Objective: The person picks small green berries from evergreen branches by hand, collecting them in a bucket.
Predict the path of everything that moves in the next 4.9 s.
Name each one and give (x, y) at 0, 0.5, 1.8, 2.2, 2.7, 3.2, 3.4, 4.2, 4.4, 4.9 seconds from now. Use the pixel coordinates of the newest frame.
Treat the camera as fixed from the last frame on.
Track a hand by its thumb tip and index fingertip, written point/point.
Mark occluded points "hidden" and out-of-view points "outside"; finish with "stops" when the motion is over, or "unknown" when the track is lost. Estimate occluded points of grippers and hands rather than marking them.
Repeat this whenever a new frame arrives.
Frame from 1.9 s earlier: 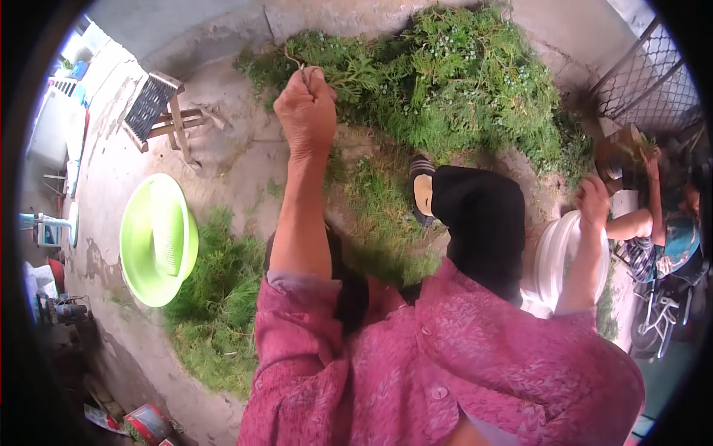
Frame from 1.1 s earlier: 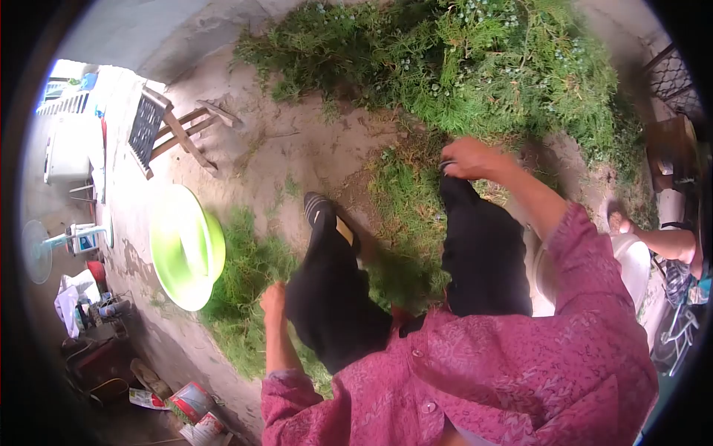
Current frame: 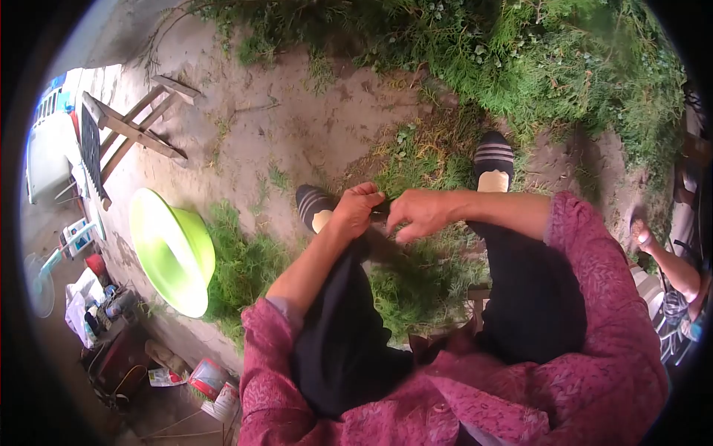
small bright green sprig: (382, 209) (391, 194) (402, 224) stops
small evergreen sprig with berries: hidden hidden hidden hidden hidden (405, 150) (393, 173) (389, 185) (392, 183) hidden
left hand: (382, 191)/(380, 194) (368, 188)/(364, 189) (379, 177)/(376, 172) (390, 198)/(386, 207) (391, 224)/(387, 221) (392, 210)/(382, 202) (397, 189)/(390, 191) (386, 179)/(386, 195) (389, 176)/(389, 195) (389, 239)/(391, 213)
right hand: (404, 236)/(400, 227) (415, 132)/(410, 120) (382, 160)/(382, 161) (397, 147)/(394, 146) (404, 141)/(402, 135) (408, 146)/(403, 144) (398, 172)/(391, 167) (392, 179)/(389, 174) (398, 177)/(393, 173) (406, 143)/(404, 147)

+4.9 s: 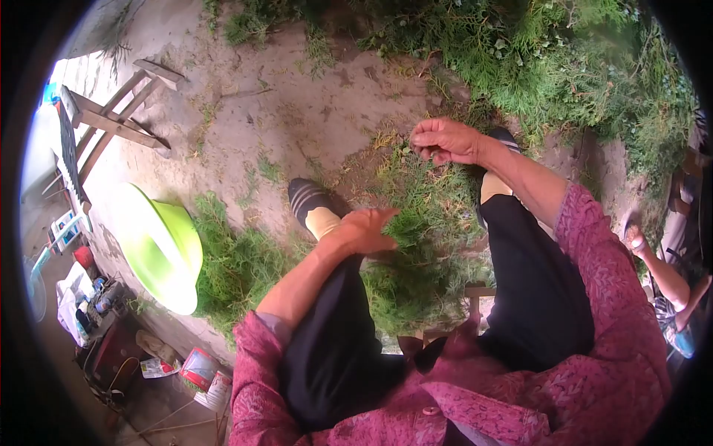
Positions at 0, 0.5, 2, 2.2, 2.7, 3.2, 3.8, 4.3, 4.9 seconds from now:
forked evergreen branch with berries: hidden hidden outside outside (621, 419) outside outside (608, 430) hidden
left hand: (393, 243)/(393, 214) (394, 233)/(391, 208) (381, 204)/(374, 186) (379, 213)/(370, 194) (384, 425)/(354, 384) (520, 434)/(558, 396) unknown
right hand: (416, 141)/(413, 145) (409, 152)/(413, 149) (337, 30)/(342, 19) (409, 55)/(409, 67) (628, 410)/(599, 397) unknown

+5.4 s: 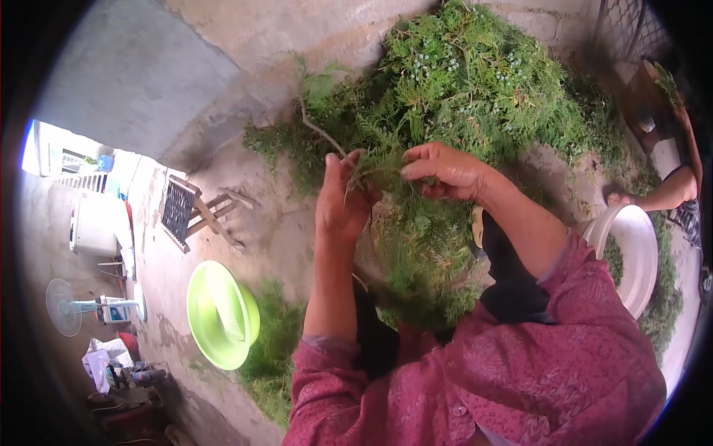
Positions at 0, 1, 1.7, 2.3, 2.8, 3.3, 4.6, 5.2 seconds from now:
forked evergreen branch with berries: (373, 167) (344, 181) (349, 181) (326, 192) (324, 188) (310, 189) (306, 204) (323, 188)
handful of green berries: hidden hidden hidden (417, 184) (408, 204) (398, 224) (360, 250) hidden
left hand: (337, 159)/(361, 158) (310, 166)/(328, 169) (312, 169)/(333, 177) (280, 176)/(299, 180) (288, 172)/(305, 175) (265, 181)/(280, 180) (261, 181)/(278, 191) (264, 180)/(281, 176)
right hand: (405, 175)/(400, 171) (393, 252)/(393, 255) (377, 156)/(379, 153) (394, 169)/(392, 171) (372, 217)/(386, 208) (379, 208)/(363, 203) (357, 255)/(351, 243) (607, 215)/(603, 202)

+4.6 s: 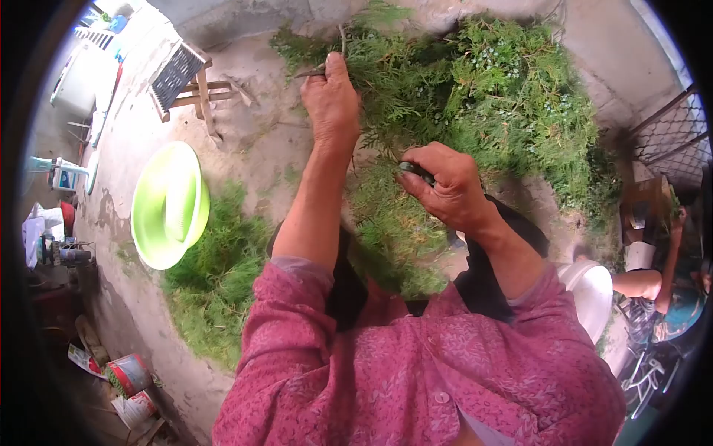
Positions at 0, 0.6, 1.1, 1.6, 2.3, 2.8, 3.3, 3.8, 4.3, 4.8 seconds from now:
forked evergreen branch with berries: (377, 98) (379, 100) (378, 98) (365, 92) (430, 110) (397, 81) (405, 89) (412, 99) (396, 88) (419, 79)
left hand: (333, 53)/(342, 74) (325, 60)/(342, 66) (331, 58)/(347, 54) (319, 54)/(343, 58) (455, 122)/(456, 124) (380, 69)/(375, 75) (387, 74)/(384, 78) (407, 83)/(402, 91) (394, 81)/(393, 93) (419, 88)/(404, 103)
right hand: (408, 175)/(409, 159) (612, 251)/(611, 240) (587, 234)/(588, 227) (425, 163)/(423, 164) (457, 146)/(451, 138) (508, 102)/(501, 104) (450, 111)/(456, 108) (459, 135)/(465, 146) (480, 163)/(483, 180) (464, 103)/(460, 117)

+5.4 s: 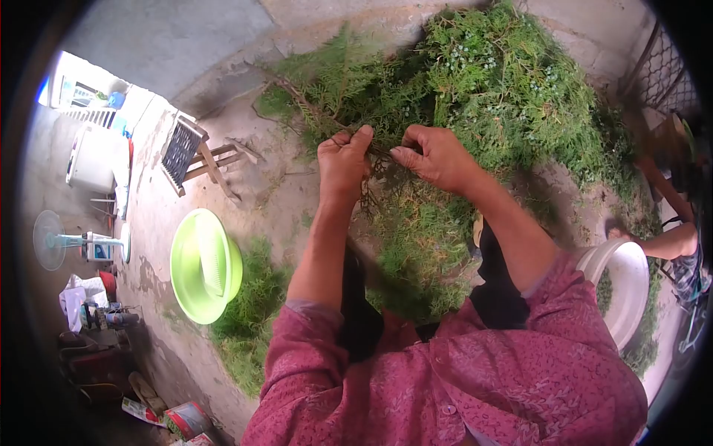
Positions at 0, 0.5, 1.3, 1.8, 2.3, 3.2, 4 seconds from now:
forked evergreen branch with berries: (356, 128) (337, 134) (382, 128) (392, 137) (373, 137) (353, 143) (361, 131)
handful of green berries: hidden (453, 158) (432, 138) (429, 145) (425, 153) (426, 212) hidden
left hand: (367, 126)/(362, 146) (328, 126)/(326, 141) (397, 136)/(396, 151) (403, 142)/(402, 154) (372, 129)/(373, 142) (334, 126)/(341, 132) (340, 127)/(348, 135)
right hand: (395, 156)/(411, 151) (436, 131)/(438, 148) (432, 102)/(417, 126) (414, 146)/(409, 141) (404, 161)/(403, 159) (404, 196)/(401, 205) (393, 146)/(390, 143)

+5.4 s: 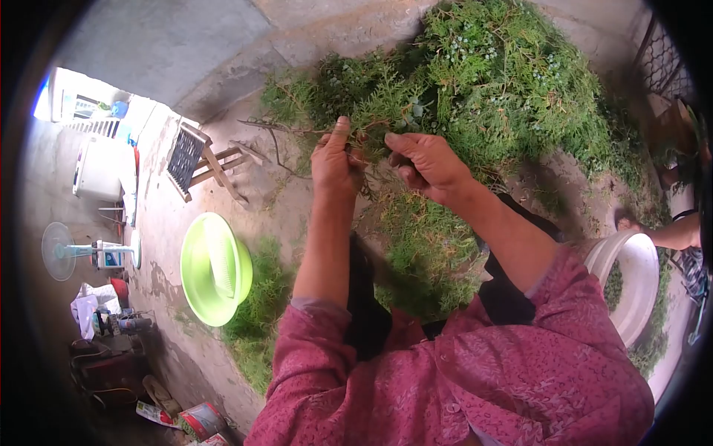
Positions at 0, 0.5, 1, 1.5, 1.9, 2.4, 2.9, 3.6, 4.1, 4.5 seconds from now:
forked evergreen branch with berries: (359, 125) (361, 125) (355, 123) (358, 130) (332, 119) (342, 126) (344, 131) (352, 128) (349, 126) (349, 137)
handful of green berries: hidden (410, 167) (411, 168) (416, 176) (420, 182) (407, 184) (394, 186) (401, 178) (401, 182) (419, 196)
left hand: (341, 120)/(344, 127) (341, 121)/(342, 132) (332, 122)/(339, 128) (338, 125)/(342, 130) (307, 129)/(311, 128) (319, 126)/(328, 132) (325, 127)/(332, 130) (332, 124)/(342, 130) (330, 123)/(336, 133) (326, 123)/(327, 135)
right hand: (390, 137)/(393, 149) (396, 139)/(401, 143) (397, 147)/(386, 147) (377, 154)/(378, 158) (403, 165)/(395, 165) (376, 168)/(371, 151) (372, 168)/(365, 154) (387, 148)/(377, 153) (392, 151)/(383, 152) (405, 174)/(406, 166)

